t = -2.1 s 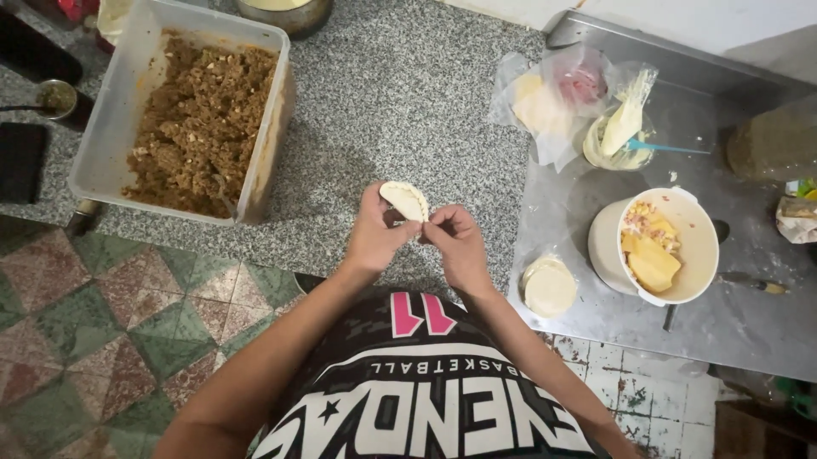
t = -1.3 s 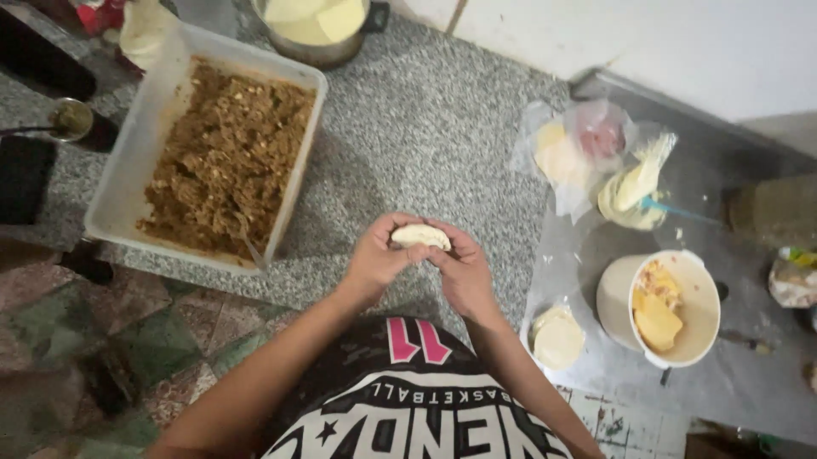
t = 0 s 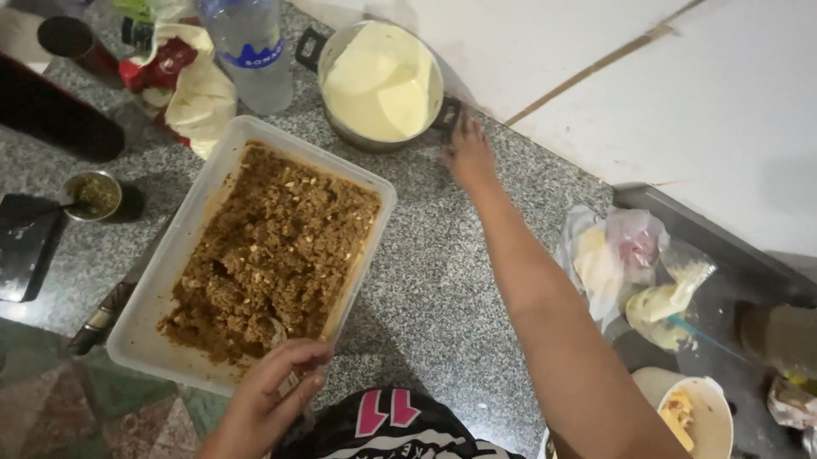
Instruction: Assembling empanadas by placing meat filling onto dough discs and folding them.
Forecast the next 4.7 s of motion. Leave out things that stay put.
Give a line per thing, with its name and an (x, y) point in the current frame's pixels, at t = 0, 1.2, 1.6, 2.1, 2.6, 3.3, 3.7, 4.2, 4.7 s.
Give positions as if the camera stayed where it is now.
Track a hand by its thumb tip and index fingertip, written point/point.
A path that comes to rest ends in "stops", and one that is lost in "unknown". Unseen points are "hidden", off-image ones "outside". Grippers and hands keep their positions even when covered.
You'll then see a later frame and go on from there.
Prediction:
stack of dough discs: hidden (576, 456) outside outside outside outside outside outside outside
left hand: (320, 377)/(334, 350) outside/(488, 457) outside outside outside outside outside outside outside
right hand: (445, 153)/(457, 116) (573, 446)/(588, 437) outside/(605, 454) outside/(560, 424) outside/(539, 439) outside outside outside outside

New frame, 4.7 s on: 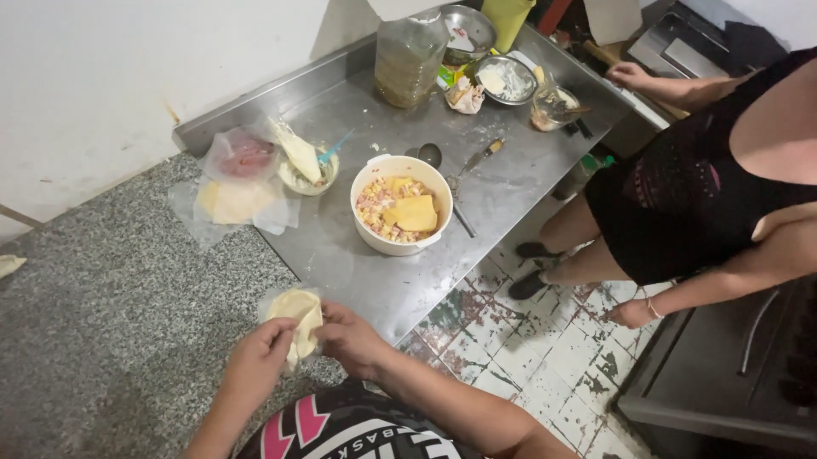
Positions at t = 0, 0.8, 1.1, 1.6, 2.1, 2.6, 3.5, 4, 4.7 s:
stack of dough discs: (292, 321) (280, 333) (274, 346) (271, 352) (278, 349) (275, 351) (280, 357) stops
dough disc / empanada: hidden hidden hidden hidden hidden hidden (288, 346) (270, 353) (295, 347)
left hand: (294, 339)/(301, 330) (278, 340)/(282, 340) (271, 359)/(275, 345) (286, 353)/(287, 351) (288, 350)/(289, 348) (288, 354)/(289, 351) (221, 369)/(225, 369) (236, 361)/(242, 350) (277, 336)/(281, 326)
right hand: (305, 336)/(293, 311) (294, 346)/(284, 322) (288, 350)/(282, 330) (288, 361)/(295, 345) (304, 353)/(304, 339) (293, 358)/(298, 339) (316, 344)/(318, 330) (272, 354)/(273, 322) (308, 357)/(292, 337)

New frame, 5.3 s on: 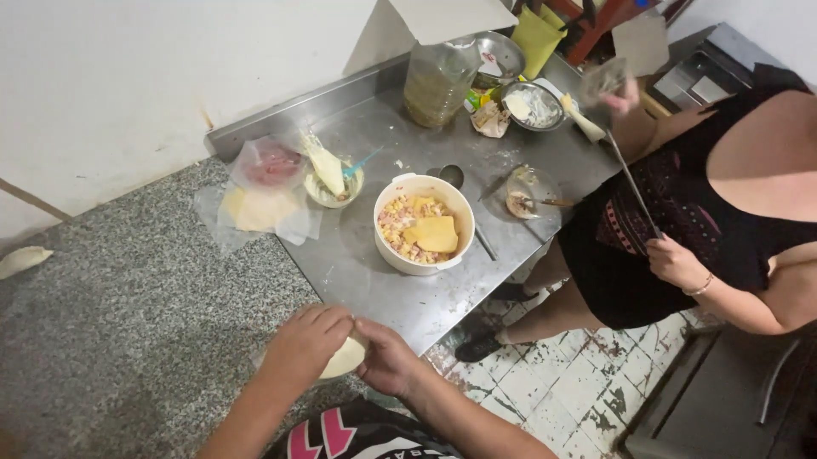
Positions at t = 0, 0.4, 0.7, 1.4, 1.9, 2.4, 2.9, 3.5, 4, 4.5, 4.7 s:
dough disc / empanada: (338, 354) (355, 336) (383, 316) (506, 297) (561, 218) (200, 374) outside outside outside outside outside
clear plastic separator film: hidden hidden (368, 312) (338, 283) (331, 292) stops
left hand: (334, 342)/(348, 325) (333, 352)/(355, 323) (345, 333)/(354, 327) (326, 289)/(332, 276) (301, 308)/(315, 287) (207, 352)/(230, 336) outside outside outside outside outside
right hand: (352, 321)/(338, 328) (369, 313)/(355, 318) (407, 298)/(391, 299) (514, 306)/(524, 290) (549, 236)/(577, 206) (217, 395)/(162, 339) outside outside outside outside outside

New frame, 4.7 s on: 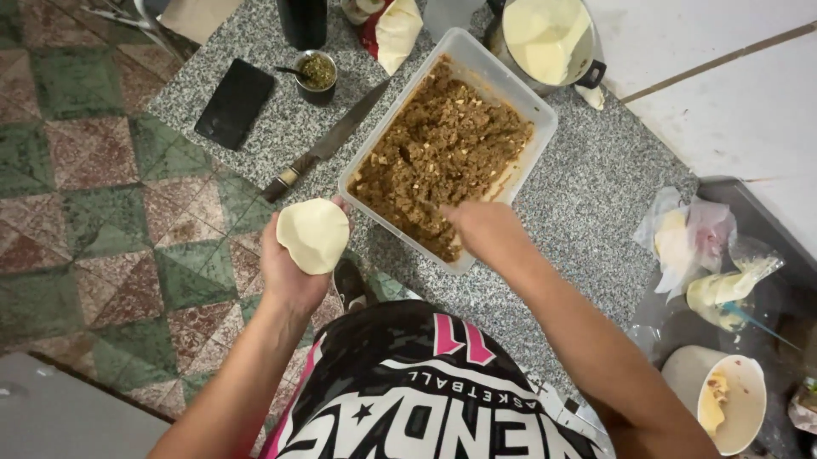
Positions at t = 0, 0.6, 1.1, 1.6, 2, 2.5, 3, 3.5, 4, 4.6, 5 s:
dough disc / empanada: (313, 235) (321, 229) (435, 174) (433, 169) (428, 169) (408, 157) (346, 193) (340, 210) (406, 187) (402, 185) (399, 208)
metal spoon: (431, 205) (442, 234) (449, 184) (447, 180) (442, 171) (431, 182) (422, 193) (433, 227) (421, 195) (459, 183) (448, 243)
left hand: (275, 213)/(314, 197) (283, 206)/(316, 191) (400, 147)/(434, 135) (400, 140)/(437, 127) (394, 139)/(433, 125) (371, 131)/(409, 112) (309, 167)/(349, 147) (301, 185)/(342, 165) (369, 157)/(411, 140) (366, 156)/(406, 140) (359, 173)/(411, 158)
right hand: (463, 225)/(446, 215) (456, 243)/(445, 235) (471, 224)/(463, 188) (465, 240)/(460, 195) (462, 226)/(454, 190) (461, 232)/(453, 192) (456, 225)/(438, 207) (466, 249)/(449, 236) (447, 253)/(438, 205) (486, 238)/(476, 200) (458, 235)/(461, 222)

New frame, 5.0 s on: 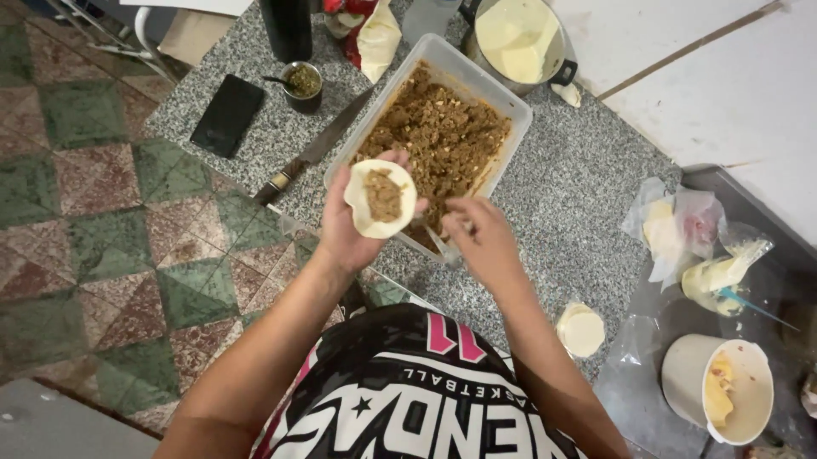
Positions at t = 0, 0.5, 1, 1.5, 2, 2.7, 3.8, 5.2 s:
dough disc / empanada: (380, 198) (485, 234) (569, 275) (619, 300) (621, 324) (598, 323) (534, 288) (529, 277)
metal spoon: (433, 235) (419, 223) stops
left hand: (340, 165)/(389, 151) (469, 206)/(482, 207) (563, 262)/(565, 251) (614, 299)/(621, 288) (629, 312)/(625, 315) (608, 320)/(599, 308) (529, 278)/(533, 275) (557, 283)/(543, 270)
right hand: (437, 220)/(441, 209) (522, 236)/(512, 246) (571, 274)/(576, 274) (617, 302)/(615, 297) (638, 328)/(628, 323) (613, 321)/(604, 319) (534, 279)/(533, 289) (549, 268)/(546, 261)

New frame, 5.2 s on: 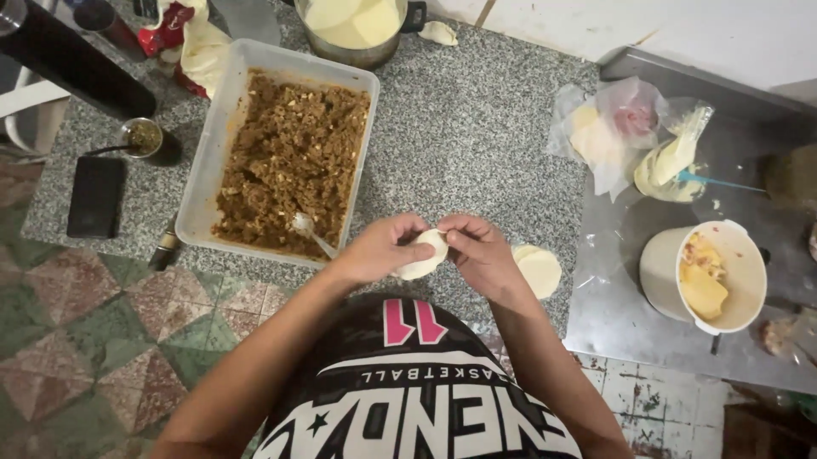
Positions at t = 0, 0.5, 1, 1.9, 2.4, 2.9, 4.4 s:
dough disc / empanada: (423, 254) (446, 245) (449, 242) (440, 243) (439, 239) (436, 234) (431, 220)
left hand: (439, 254)/(432, 242) (463, 225)/(460, 228) (453, 219)/(454, 222) (454, 246)/(434, 218) (454, 250)/(428, 213) (448, 246)/(429, 213) (445, 245)/(418, 207)
right hand: (445, 235)/(443, 229) (455, 236)/(461, 228) (455, 234)/(467, 228) (450, 240)/(460, 233) stops

